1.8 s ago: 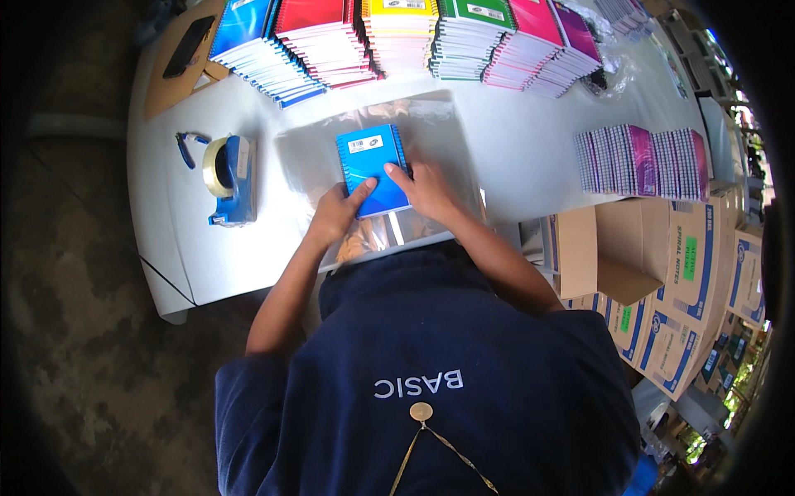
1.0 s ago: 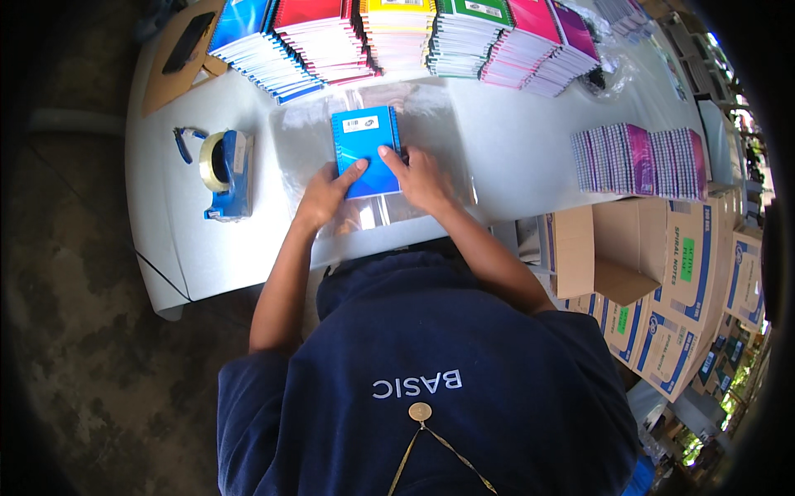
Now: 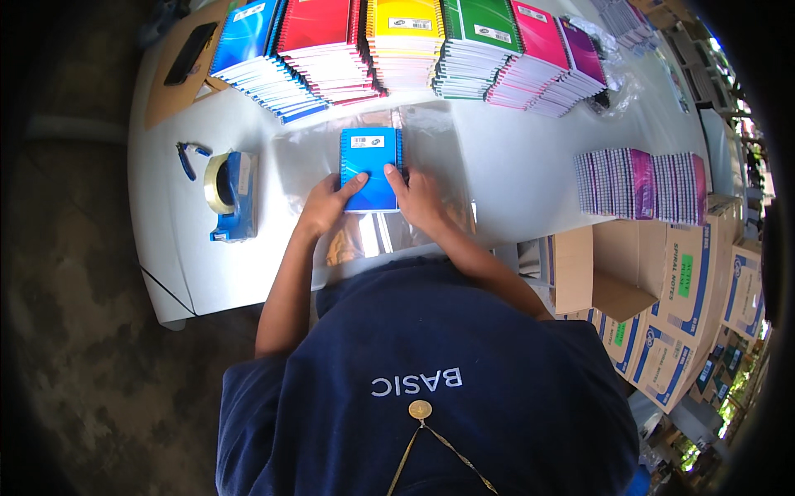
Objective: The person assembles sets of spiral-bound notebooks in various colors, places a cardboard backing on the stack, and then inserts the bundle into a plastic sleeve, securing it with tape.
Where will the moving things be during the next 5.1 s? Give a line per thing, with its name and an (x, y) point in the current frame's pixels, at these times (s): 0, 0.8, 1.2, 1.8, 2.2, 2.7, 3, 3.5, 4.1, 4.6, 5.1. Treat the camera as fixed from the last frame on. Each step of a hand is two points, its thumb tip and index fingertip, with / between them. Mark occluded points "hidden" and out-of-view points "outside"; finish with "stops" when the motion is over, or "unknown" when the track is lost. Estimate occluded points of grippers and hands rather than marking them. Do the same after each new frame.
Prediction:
stack of spiral notebooks with blue top cover: (371, 170) (368, 169) (379, 180) stops
clear plastic wrapping sheet: (373, 184) (373, 184) (373, 184) (373, 186) (373, 189) (385, 194) stops
left hand: (362, 173)/(352, 185) (343, 160)/(342, 147) (315, 193)/(291, 180) (314, 188)/(290, 184) (313, 190)/(309, 191) (302, 203)/(289, 210) (299, 205)/(295, 208) (302, 201)/(297, 208) (317, 197)/(311, 197) (355, 209)/(348, 218) (398, 219)/(386, 177)
right hand: (386, 168)/(401, 182) (391, 164)/(398, 136) (439, 172)/(447, 153) (442, 172)/(466, 151) (438, 162)/(447, 152) (459, 171)/(461, 169) (462, 168)/(464, 164) (460, 173)/(466, 168) (452, 172)/(454, 176) (424, 178)/(429, 184) (390, 202)/(394, 207)

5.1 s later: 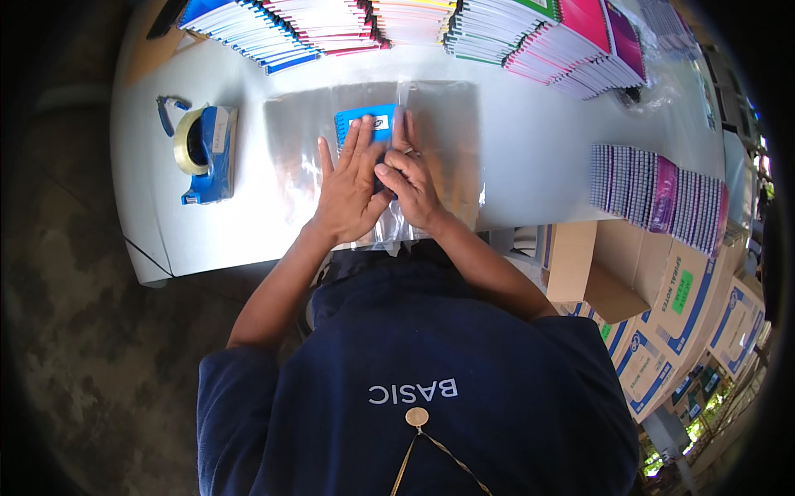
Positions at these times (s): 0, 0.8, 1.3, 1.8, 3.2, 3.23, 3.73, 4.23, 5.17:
stack of spiral notebooks with blue top cover: (370, 146) (370, 156) (376, 150) (375, 154) (365, 102) (362, 104) (380, 111) (377, 120) (368, 116)
clear plastic wrapping sheet: (374, 165) (381, 162) (387, 156) (385, 160) (364, 105) (362, 105) (376, 111) stops
left hand: (386, 187)/(377, 139) (371, 237)/(381, 205) (194, 176)/(206, 174) (185, 174)/(194, 171) (350, 115)/(319, 87) (349, 116)/(320, 89) (394, 146)/(373, 104) (373, 103)/(372, 78) (217, 181)/(228, 181)
right hand: (378, 169)/(384, 173) (377, 175)/(389, 183) (380, 172)/(365, 128) (377, 178)/(364, 117) (354, 131)/(380, 71) (356, 131)/(380, 75) (383, 101)/(411, 69) (379, 142)/(373, 110) (388, 131)/(387, 106)

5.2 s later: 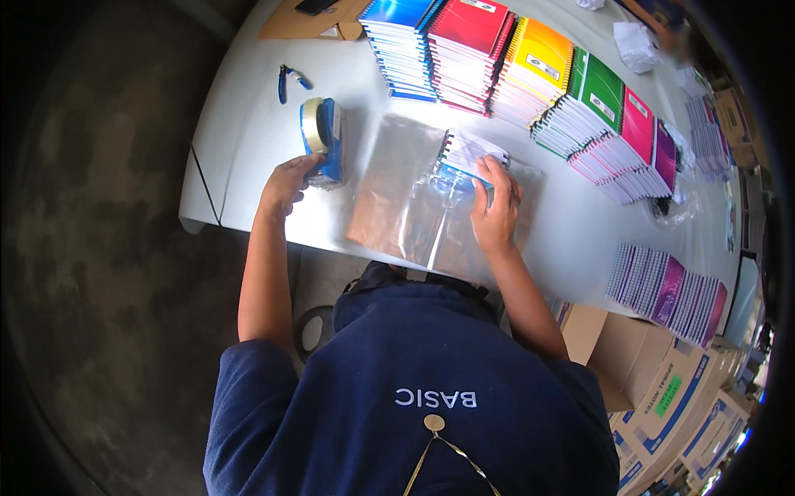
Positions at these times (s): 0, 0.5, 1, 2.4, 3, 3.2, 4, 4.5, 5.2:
stack of spiral notebooks with blue top cover: (472, 161) (474, 161) (462, 164) (458, 161) (467, 166) (464, 157) (460, 160) (461, 165) (456, 168)
left hand: (315, 158)/(320, 165) (401, 134)/(411, 157) (453, 179)/(437, 197) (433, 157)/(413, 113) (481, 204)/(455, 136) (466, 154)/(433, 96) (392, 174)/(406, 159) (297, 169)/(309, 174) (459, 180)/(450, 209)
right hand: (477, 180)/(488, 159) (474, 181)/(486, 158) (466, 191)/(468, 153) (453, 164)/(490, 133) (459, 185)/(491, 155) (452, 190)/(460, 160) (462, 180)/(484, 148) (464, 180)/(476, 157) (465, 187)/(465, 155)

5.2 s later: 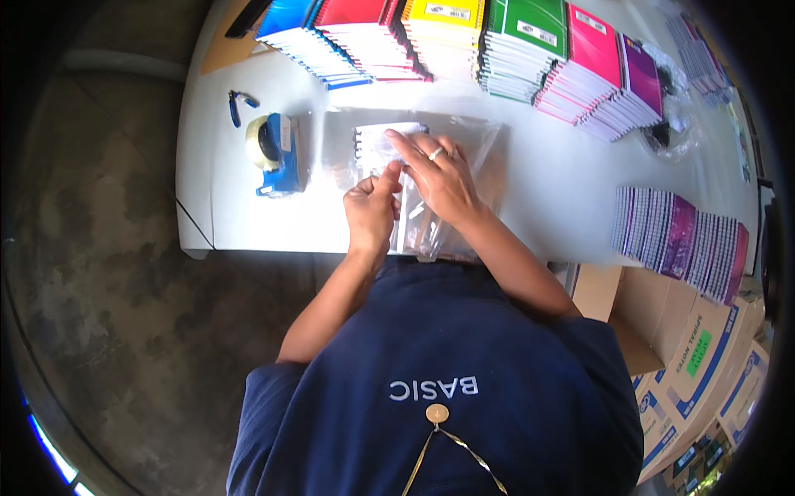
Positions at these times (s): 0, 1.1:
stack of spiral notebooks with blue top cover: (391, 151) (707, 242)
clear plastic wrapping sheet: (391, 154) (707, 242)
left hand: (397, 162)/(397, 194) (670, 217)/(709, 237)
right hand: (410, 166)/(394, 136) (536, 264)/(559, 243)

